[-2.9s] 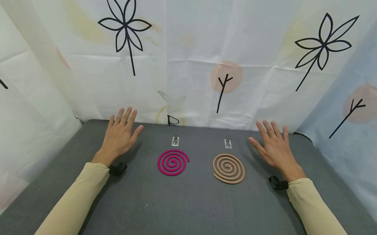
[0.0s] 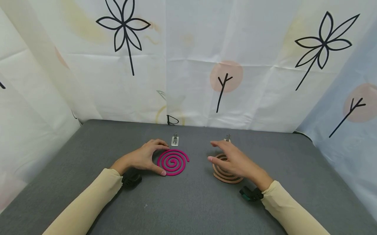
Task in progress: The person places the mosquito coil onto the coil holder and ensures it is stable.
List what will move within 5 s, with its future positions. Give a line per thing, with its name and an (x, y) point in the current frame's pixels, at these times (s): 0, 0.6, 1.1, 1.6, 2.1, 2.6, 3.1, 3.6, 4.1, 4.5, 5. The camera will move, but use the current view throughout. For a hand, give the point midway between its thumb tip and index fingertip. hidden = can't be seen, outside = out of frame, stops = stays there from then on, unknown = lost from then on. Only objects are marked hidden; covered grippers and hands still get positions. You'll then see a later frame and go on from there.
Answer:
pink spiral mosquito coil: (173, 163) (172, 162) (172, 162) (172, 162) (173, 162) (173, 162) (173, 161) (173, 157) (174, 148) (175, 134) (174, 124)
left hand: (168, 162) (168, 162) (168, 162) (168, 161) (168, 161) (169, 161) (166, 153) (162, 150) (161, 142) (163, 130) (162, 121)
right hand: (209, 151) (188, 152) (181, 155) (181, 157) (183, 156) (185, 156) (184, 154) (184, 152) (185, 148) (186, 134) (184, 122)

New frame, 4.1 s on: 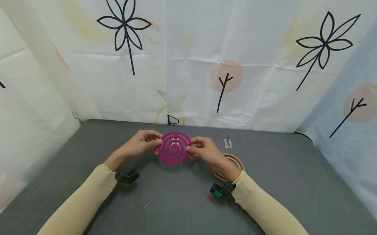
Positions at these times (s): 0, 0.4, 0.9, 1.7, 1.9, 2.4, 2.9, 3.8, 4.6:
pink spiral mosquito coil: (174, 148) (176, 134) (174, 124) (175, 125) (176, 125) (176, 127) stops
left hand: (162, 142) (164, 130) (162, 121) (162, 122) (163, 123) stops
right hand: (186, 148) (187, 133) (185, 122) (186, 124) (186, 125) stops

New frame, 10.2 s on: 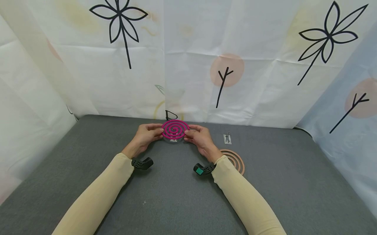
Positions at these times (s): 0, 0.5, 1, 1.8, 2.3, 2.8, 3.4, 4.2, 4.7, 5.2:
left hand: (161, 127) (161, 128) (161, 128) (160, 127) (155, 124) (159, 119) (181, 125) (204, 148) (208, 154) (220, 160)
right hand: (185, 129) (185, 130) (185, 130) (185, 131) (190, 129) (192, 123) (207, 125) (239, 146) (242, 155) (240, 159)

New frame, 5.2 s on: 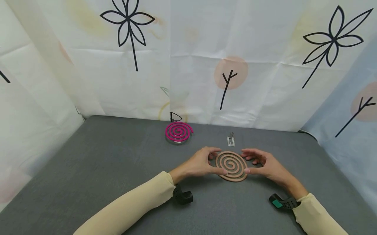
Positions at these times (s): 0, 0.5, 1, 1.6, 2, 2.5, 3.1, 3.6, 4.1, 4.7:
tan spiral mosquito coil: (232, 166) (232, 166) (231, 166) (232, 166) (232, 166) (232, 166) (234, 165) (234, 164) (233, 159) (227, 141)
left hand: (223, 161) (223, 163) (222, 163) (222, 165) (222, 166) (222, 166) (223, 166) (221, 156) (218, 151) (211, 136)
right hand: (243, 160) (241, 164) (240, 164) (240, 165) (240, 166) (239, 164) (243, 158) (245, 156) (244, 152) (238, 133)

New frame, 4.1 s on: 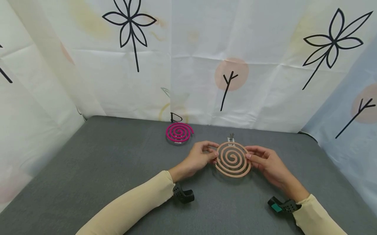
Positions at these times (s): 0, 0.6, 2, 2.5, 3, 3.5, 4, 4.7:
tan spiral mosquito coil: (233, 159) (227, 142) (233, 124) (236, 126) (236, 129) (235, 131) (233, 132) (234, 133)
left hand: (218, 151) (212, 136) (219, 119) (223, 122) (223, 126) (222, 127) (221, 129) (221, 131)
right hand: (244, 153) (238, 134) (245, 119) (249, 121) (249, 125) (247, 127) (245, 130) (245, 131)

